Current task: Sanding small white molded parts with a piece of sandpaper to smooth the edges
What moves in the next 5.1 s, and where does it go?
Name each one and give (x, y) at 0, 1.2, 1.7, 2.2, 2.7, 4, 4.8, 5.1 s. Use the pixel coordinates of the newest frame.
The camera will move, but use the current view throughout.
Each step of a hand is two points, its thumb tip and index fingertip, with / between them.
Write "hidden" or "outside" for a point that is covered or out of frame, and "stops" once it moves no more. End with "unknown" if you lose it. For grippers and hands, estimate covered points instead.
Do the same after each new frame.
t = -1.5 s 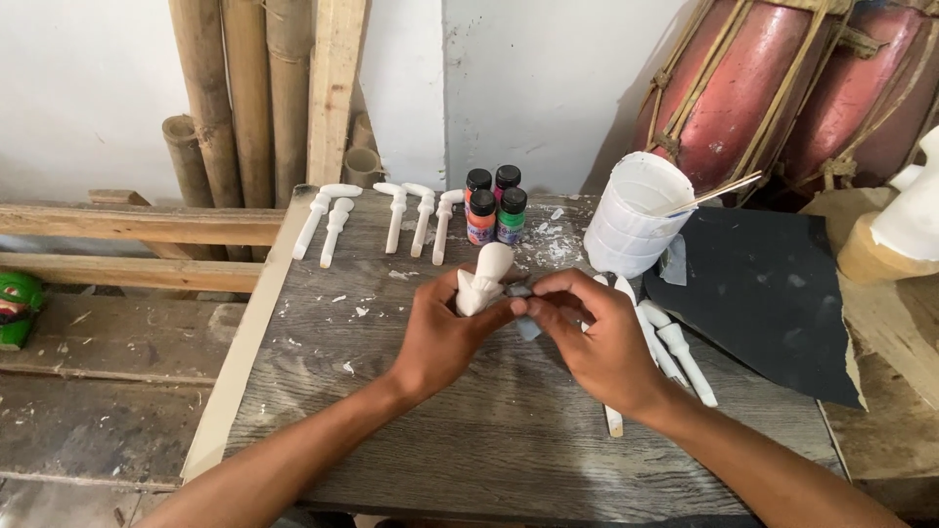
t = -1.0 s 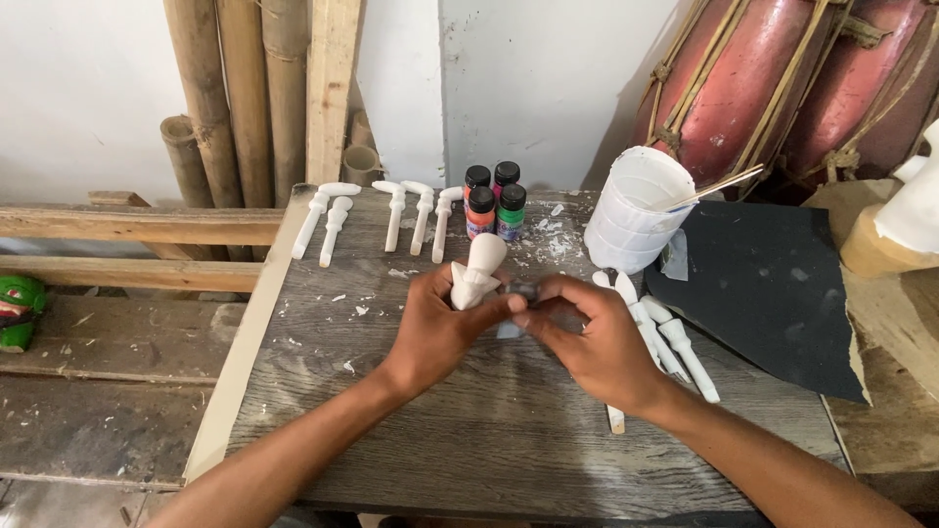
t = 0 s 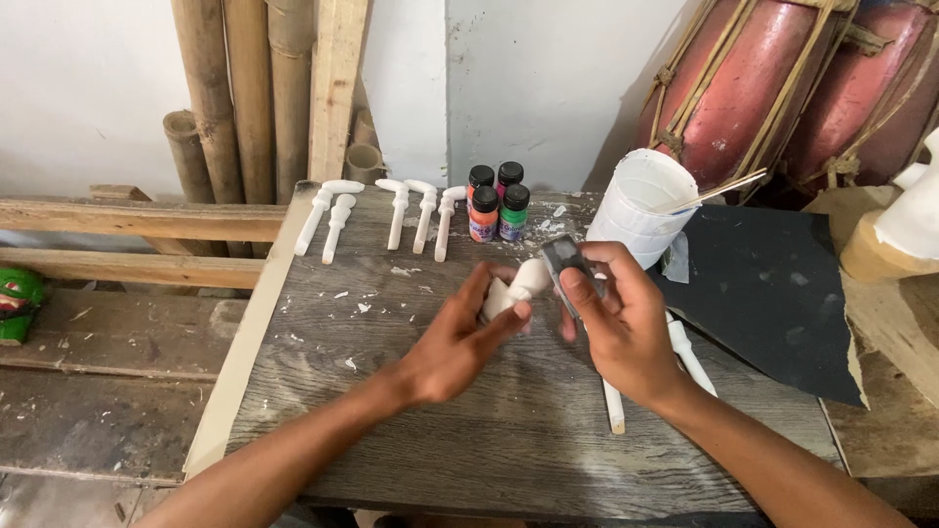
white molded figure part: (512, 290) (510, 307) (516, 310) (521, 307) (531, 318) (529, 321) stops
small gray sandpaper piece: (565, 268) (561, 298) (562, 306) (570, 307) (576, 303) stops
left hand: (525, 312)/(527, 292) (531, 319)/(528, 308) (532, 325)/(520, 303) (536, 322)/(526, 304) (526, 307)/(540, 317) (524, 312)/(531, 328) (516, 308)/(519, 329) (518, 310)/(523, 325)
right hand: (569, 277)/(564, 267) (551, 299)/(559, 297) (537, 311)/(561, 298) (549, 303)/(562, 299) (556, 298)/(571, 295) (554, 297)/(569, 295) (549, 301)/(566, 294) (553, 295)/(569, 286)

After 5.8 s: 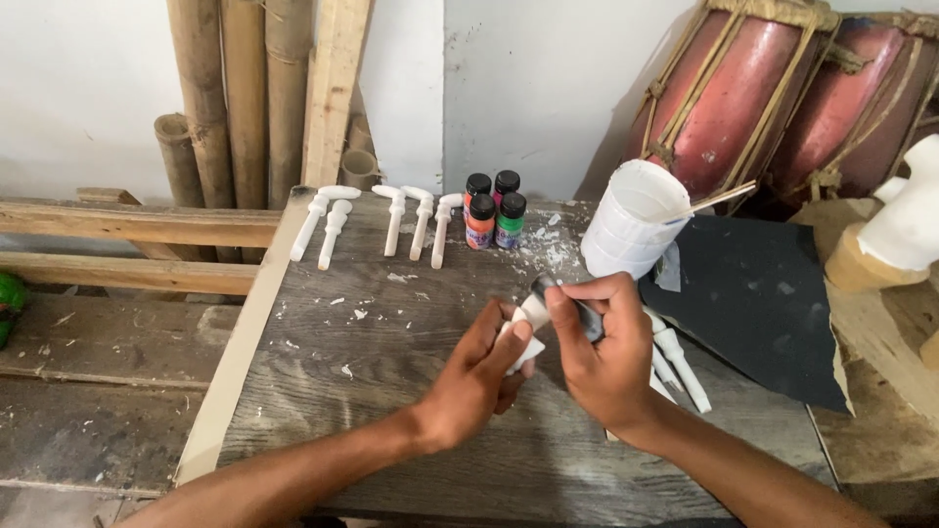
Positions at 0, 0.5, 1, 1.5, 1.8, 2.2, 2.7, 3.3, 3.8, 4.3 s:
small gray sandpaper piece: (574, 309) (561, 317) (564, 322) (564, 326) (571, 320) (572, 331) (580, 323) (568, 330) (570, 333) (573, 323)
left hand: (525, 322)/(519, 338) (519, 318)/(519, 332) (521, 319)/(525, 333) (522, 320)/(527, 332) (532, 329)/(539, 336) (533, 332)/(542, 331) (535, 341)/(539, 337) (530, 330)/(535, 335) (523, 324)/(538, 332) (519, 326)/(533, 341)
right hand: (556, 300)/(570, 294) (539, 318)/(552, 311) (537, 321)/(549, 319) (538, 325)/(551, 321) (546, 317)/(561, 314) (547, 326)/(563, 321) (557, 318)/(573, 313) (541, 327)/(555, 319) (544, 334)/(555, 325) (547, 320)/(559, 314)

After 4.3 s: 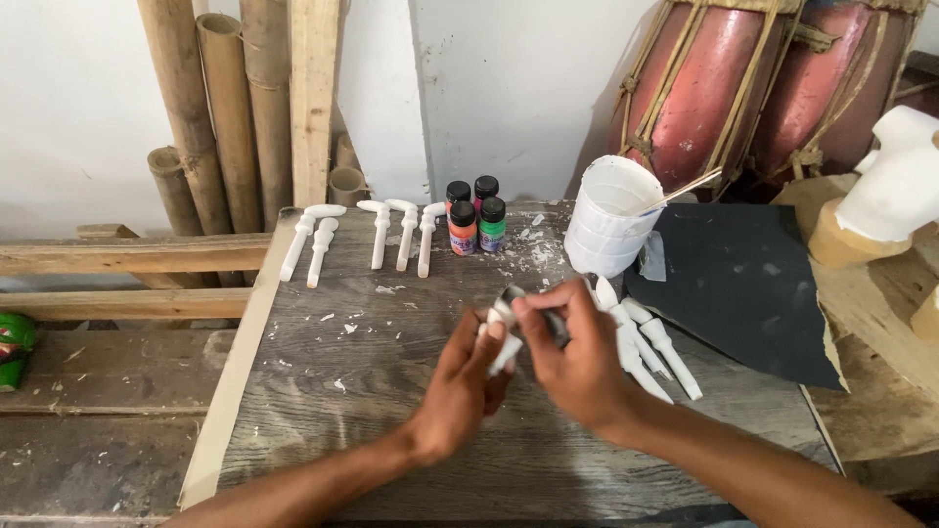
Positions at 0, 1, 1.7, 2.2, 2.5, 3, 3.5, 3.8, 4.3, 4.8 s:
white molded figure part: (502, 329) (501, 327) (501, 324) (494, 317) (486, 317) (480, 337) (491, 358) (494, 362) (488, 359) (488, 355)
small gray sandpaper piece: (543, 318) (546, 319) (547, 305) (550, 270) (550, 272) (546, 316) (546, 336) (546, 343) (541, 346) (539, 352)
left hand: (494, 326)/(510, 339) (495, 319)/(506, 337) (500, 317)/(502, 332) (509, 323)/(492, 340) (494, 306)/(520, 315) (473, 306)/(501, 309) (497, 315)/(511, 346) (495, 321)/(511, 352) (494, 322)/(520, 319) (488, 321)/(512, 333)
right hand: (517, 317)/(529, 311) (518, 319)/(527, 317) (523, 298)/(542, 297) (539, 276)/(540, 253) (546, 273)/(539, 259) (520, 310)/(522, 306) (513, 323)/(534, 322) (510, 333)/(528, 334) (507, 327)/(512, 332) (504, 339)/(509, 342)

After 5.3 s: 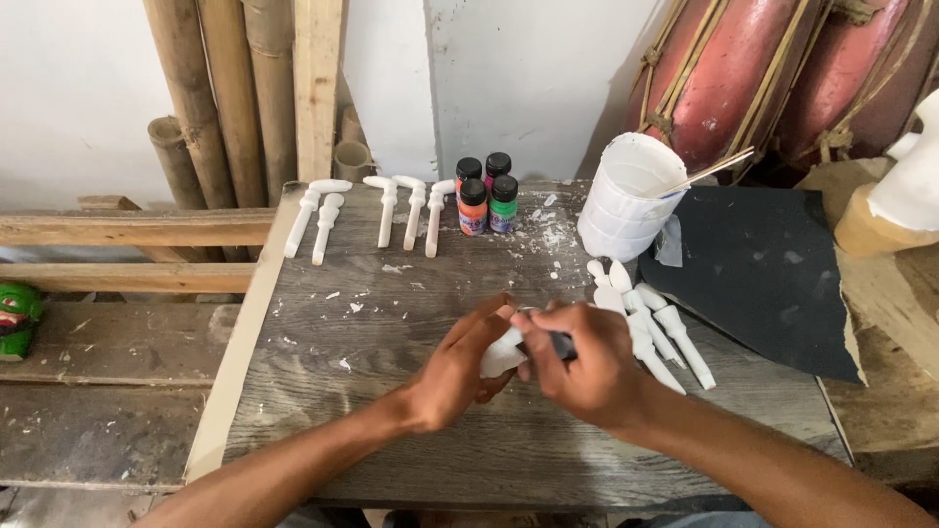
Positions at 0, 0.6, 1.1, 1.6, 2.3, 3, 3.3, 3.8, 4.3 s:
left hand: (509, 312)/(530, 338) (504, 306)/(521, 336) (501, 307)/(520, 337) (496, 302)/(513, 346) (496, 306)/(516, 340) (502, 321)/(527, 348) (498, 303)/(521, 331) (508, 317)/(530, 345) (513, 318)/(534, 342)
right hand: (527, 323)/(530, 326) (515, 335)/(531, 331) (515, 333)/(530, 328) (516, 335)/(531, 325) (526, 320)/(549, 313) (525, 321)/(551, 318) (523, 331)/(542, 319) (525, 322)/(550, 315) (525, 317)/(550, 311)

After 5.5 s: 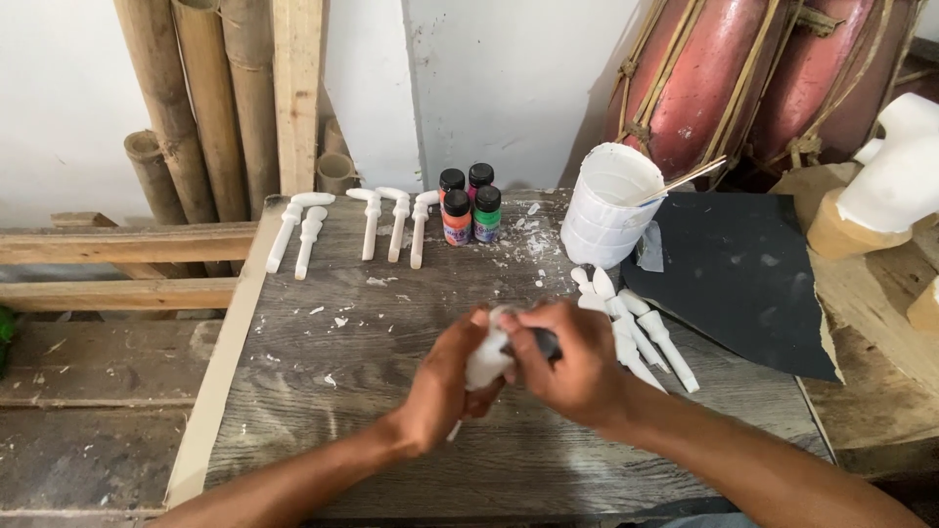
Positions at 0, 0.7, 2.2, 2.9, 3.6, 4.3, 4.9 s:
white molded figure part: (489, 355) (491, 358) (503, 355) (475, 295) (480, 284) (483, 295) (491, 304)
small gray sandpaper piece: (541, 343) (550, 338) (578, 263) (591, 276) (522, 296) (488, 340) (505, 346)
left hand: (482, 314)/(508, 345) (487, 322)/(508, 354) (494, 331)/(515, 345) (476, 292)/(491, 292) (483, 309)/(490, 259) (488, 315)/(486, 266) (492, 329)/(490, 276)
right hand: (502, 333)/(521, 329) (507, 324)/(527, 323) (559, 244)/(571, 259) (594, 261)/(569, 270) (530, 301)/(524, 292) (506, 331)/(493, 333) (516, 330)/(515, 325)

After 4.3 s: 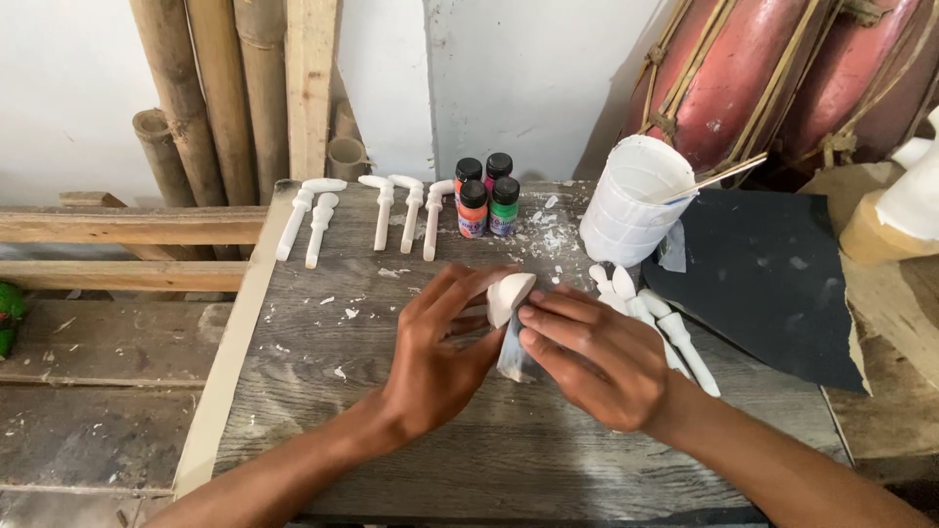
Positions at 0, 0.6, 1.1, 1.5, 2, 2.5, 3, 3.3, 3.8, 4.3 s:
white molded figure part: (506, 299) (514, 308) (516, 316) stops
small gray sandpaper piece: (514, 349) (530, 355) (531, 362) (524, 372) (530, 370) (535, 367) (540, 368) (543, 356) (541, 363) (533, 386)
left hand: (510, 319)/(511, 269) (513, 335)/(515, 280) (514, 340)/(512, 285) (517, 341)/(518, 287) (514, 335)/(520, 285) (517, 340)/(521, 276) (515, 334)/(524, 280) (517, 333)/(526, 282) (518, 338)/(530, 290) (519, 333)/(519, 283)
right hand: (533, 340)/(518, 342) (541, 338)/(540, 333) (546, 348)/(545, 340) (548, 376)/(535, 352) (548, 363)/(541, 351) (555, 356)/(545, 346) (550, 363)/(546, 349) (568, 344)/(548, 330) (580, 356)/(549, 341) (537, 378)/(539, 360)

